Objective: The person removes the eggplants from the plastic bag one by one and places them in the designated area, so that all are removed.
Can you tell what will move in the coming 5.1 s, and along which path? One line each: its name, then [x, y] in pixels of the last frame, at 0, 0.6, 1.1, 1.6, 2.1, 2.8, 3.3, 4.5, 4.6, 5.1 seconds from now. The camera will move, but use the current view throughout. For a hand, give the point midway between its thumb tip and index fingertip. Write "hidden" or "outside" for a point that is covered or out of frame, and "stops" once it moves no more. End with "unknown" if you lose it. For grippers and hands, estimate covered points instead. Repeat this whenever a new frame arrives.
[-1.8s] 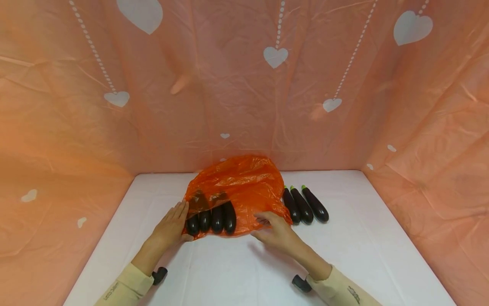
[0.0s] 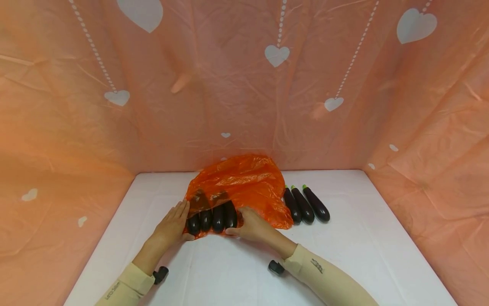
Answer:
dark purple eggplant: [229, 214] [231, 213] [234, 214] [240, 214] [246, 216] [265, 214] [280, 210] [315, 193] [317, 193] [324, 194]
right hand: [227, 223] [228, 223] [235, 223] [247, 224] [255, 224] [275, 223] [291, 219] [324, 206] [326, 206] [332, 206]

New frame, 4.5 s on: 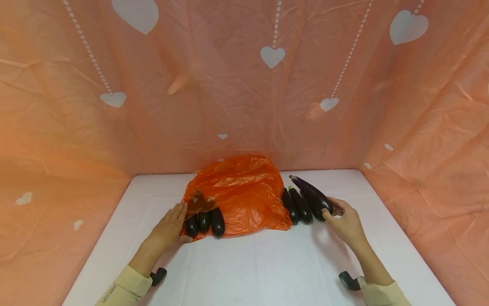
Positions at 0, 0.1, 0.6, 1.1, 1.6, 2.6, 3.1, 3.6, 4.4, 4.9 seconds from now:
right hand: [321, 206] [323, 205] [329, 205] [329, 207] [326, 208] [328, 208] [323, 205] [307, 207] [276, 212] [258, 218]

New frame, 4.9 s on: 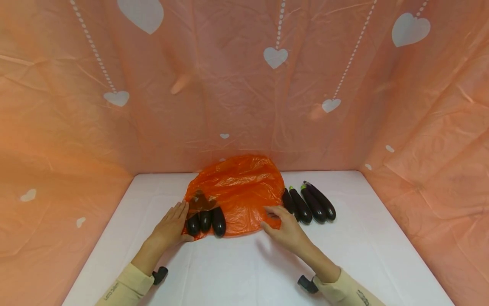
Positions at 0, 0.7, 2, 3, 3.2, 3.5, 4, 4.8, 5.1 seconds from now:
dark purple eggplant: [218, 218] [218, 218] [218, 218] [219, 217] [222, 217] [226, 217] [233, 216] [247, 218] [253, 220]
right hand: [259, 218] [235, 224] [216, 226] [218, 228] [220, 229] [226, 226] [234, 224] [250, 226] [256, 228]

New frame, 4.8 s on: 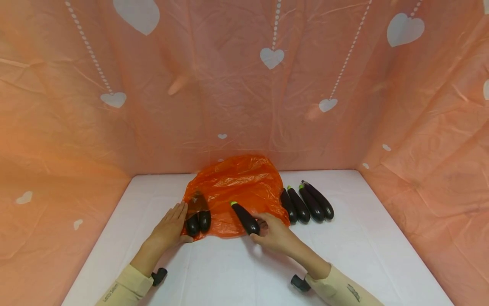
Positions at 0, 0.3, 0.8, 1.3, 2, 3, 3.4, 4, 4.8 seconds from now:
dark purple eggplant: [246, 218] [252, 220] [264, 219] [277, 210] [304, 195] [327, 191] [333, 193] [335, 199] [332, 201]
right hand: [249, 226] [254, 228] [268, 229] [282, 221] [308, 207] [329, 202] [335, 203] [339, 208] [336, 211]

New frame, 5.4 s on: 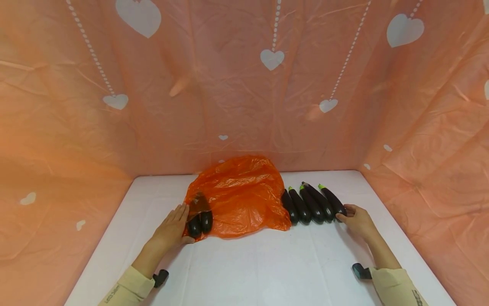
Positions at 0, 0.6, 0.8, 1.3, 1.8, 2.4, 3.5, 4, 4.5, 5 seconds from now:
right hand: [338, 211] [338, 205] [337, 203] [320, 203] [303, 204] [277, 209] [239, 220] [228, 220] [220, 223] [212, 226]

